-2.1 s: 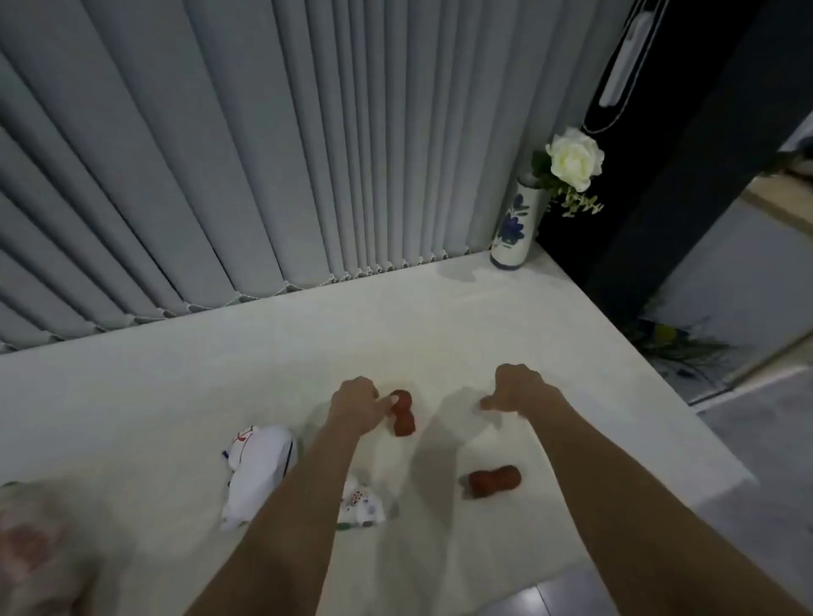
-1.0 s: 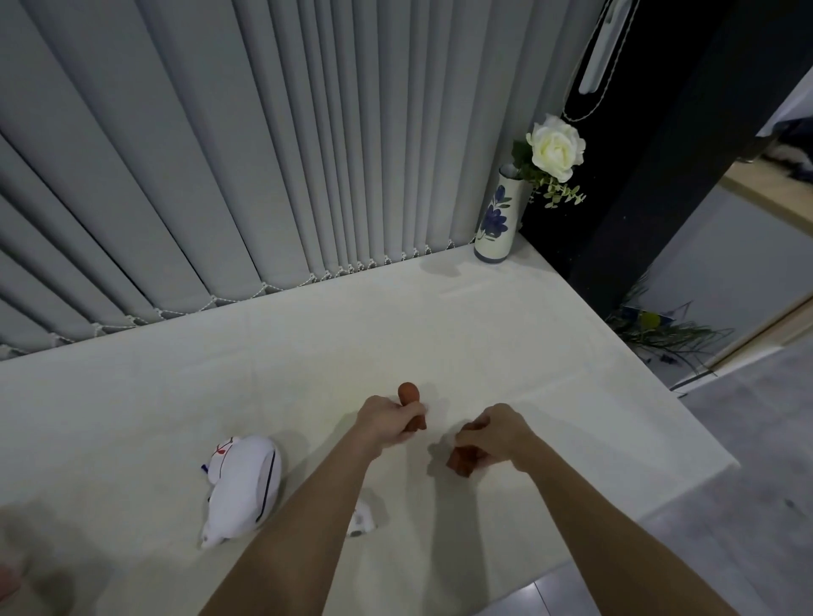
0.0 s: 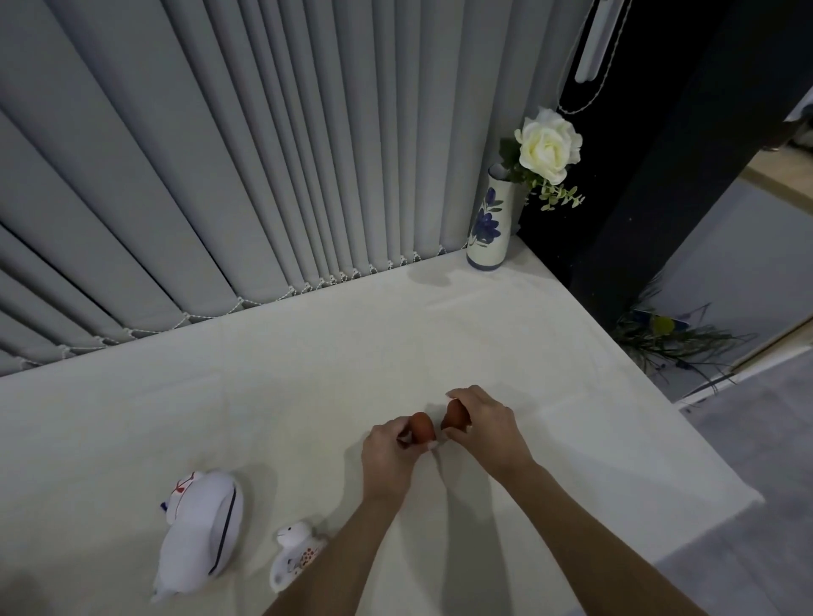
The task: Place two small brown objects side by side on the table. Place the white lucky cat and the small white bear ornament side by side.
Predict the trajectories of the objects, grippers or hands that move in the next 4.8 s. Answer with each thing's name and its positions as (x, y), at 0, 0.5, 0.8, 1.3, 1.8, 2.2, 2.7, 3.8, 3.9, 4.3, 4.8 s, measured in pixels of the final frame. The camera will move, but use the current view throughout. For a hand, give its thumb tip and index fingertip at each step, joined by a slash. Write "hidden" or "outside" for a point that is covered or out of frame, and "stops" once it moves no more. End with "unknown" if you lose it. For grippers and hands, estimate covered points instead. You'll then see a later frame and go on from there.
white lucky cat ornament with purple cord: (201, 531) (201, 531) (201, 531) (201, 531) (201, 531) (197, 530) (231, 509) (302, 482) (302, 483) (301, 484) (286, 485)
small white bear ornament: (296, 554) (296, 554) (296, 554) (296, 554) (296, 554) (282, 583) (286, 588) (356, 458) (357, 457) (360, 457) (371, 452)
left hand: (430, 445)/(426, 450) (423, 451)/(416, 455) (424, 451)/(422, 450) (357, 442)/(341, 396) (185, 476)/(128, 490) (203, 504)/(169, 563) (252, 511)/(209, 503) (284, 510)/(285, 453) (283, 511)/(284, 454) (285, 517)/(286, 442) (196, 493)/(160, 419)
right hand: (448, 428)/(447, 393) (454, 435)/(454, 427) (455, 437)/(452, 420) (432, 422)/(453, 366) (295, 508)/(302, 451) (277, 590)/(295, 537) (304, 601)/(308, 567) (369, 457)/(359, 456) (369, 456)/(360, 454) (368, 463)/(350, 441) (275, 442)/(268, 381)

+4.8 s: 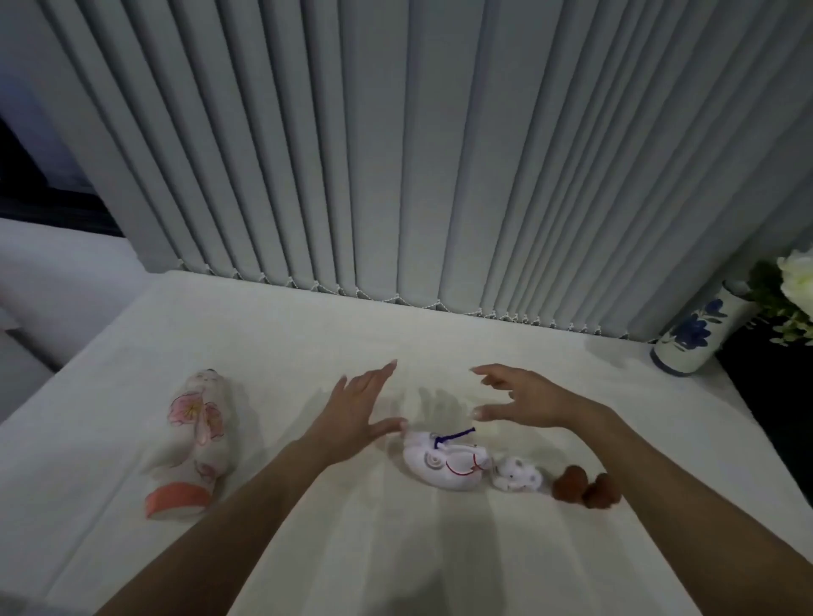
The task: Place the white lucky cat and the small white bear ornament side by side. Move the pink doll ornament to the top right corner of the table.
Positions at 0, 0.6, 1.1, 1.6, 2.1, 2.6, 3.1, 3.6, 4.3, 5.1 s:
pink doll ornament: (191, 442) (191, 442) (192, 445) (308, 371) (357, 388) (354, 396) (347, 385) (486, 302) (626, 312) (640, 317)
left hand: (411, 421)/(392, 360) (173, 409)/(134, 427) (210, 427)/(195, 437) (313, 399)/(294, 365) (356, 445)/(343, 380) (361, 451)/(341, 384) (357, 439)/(339, 381) (491, 352)/(479, 298) (629, 347)/(622, 300) (627, 345)/(637, 310)
right hand: (469, 418)/(468, 371) (231, 428)/(259, 405) (190, 463)/(196, 454) (308, 423)/(316, 380) (345, 443)/(377, 387) (349, 445)/(375, 395) (347, 433)/(370, 385) (482, 344)/(510, 302) (616, 341)/(647, 312) (623, 334)/(665, 322)

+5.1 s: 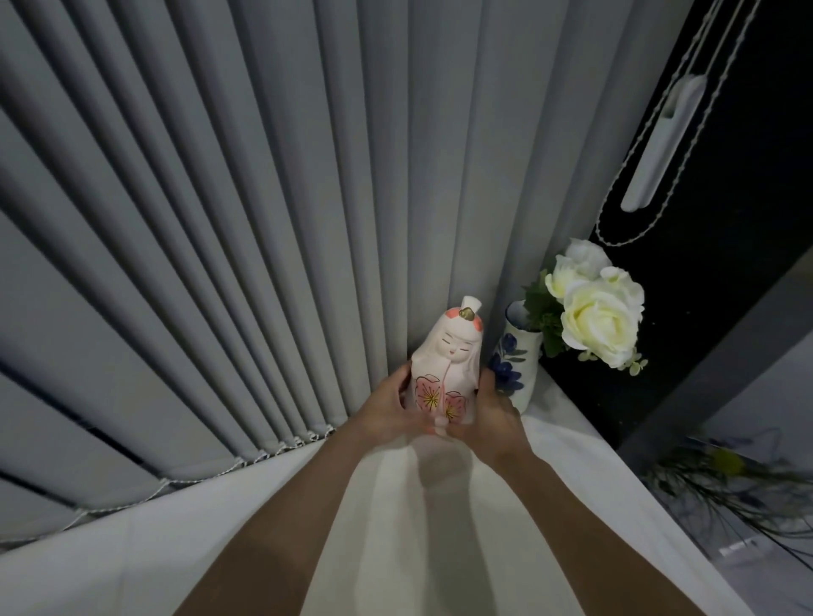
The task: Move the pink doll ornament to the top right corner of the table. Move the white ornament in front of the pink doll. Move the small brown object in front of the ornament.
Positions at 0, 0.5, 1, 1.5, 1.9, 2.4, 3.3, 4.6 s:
white lucky cat ornament with purple cord: outside outside outside outside outside (335, 511) (384, 442) (387, 443)
small white bear ornament: outside outside outside outside outside (437, 505) (436, 462) (453, 471)
left hand: (441, 428)/(435, 373) (400, 429)/(372, 384) outside/(300, 579) outside outside (310, 554)/(337, 475) (364, 470)/(388, 426) outside/(349, 580)
right hand: (429, 420)/(471, 374) (429, 436)/(478, 360) outside/(352, 543) outside outside (432, 532)/(435, 494) (438, 471)/(437, 439) (499, 615)/(485, 531)

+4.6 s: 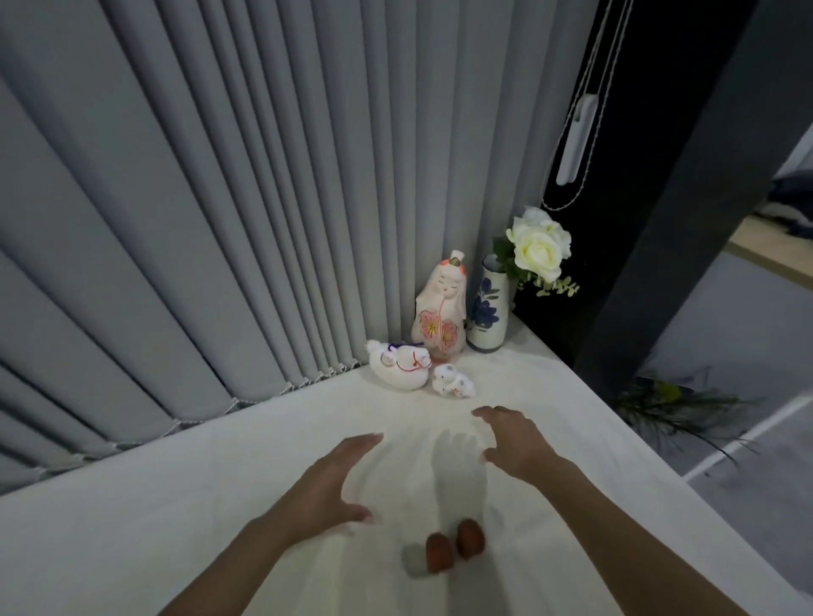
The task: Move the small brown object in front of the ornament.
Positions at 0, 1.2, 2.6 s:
small brown figurine: (440, 552) (462, 454) (497, 356)
small brown figurine: (470, 539) (503, 448) (521, 357)
left hand: (379, 516)/(384, 430) (464, 476)/(477, 457) (499, 374)/(498, 354)
right hand: (484, 451)/(473, 407) (504, 468)/(500, 453) (517, 374)/(520, 360)

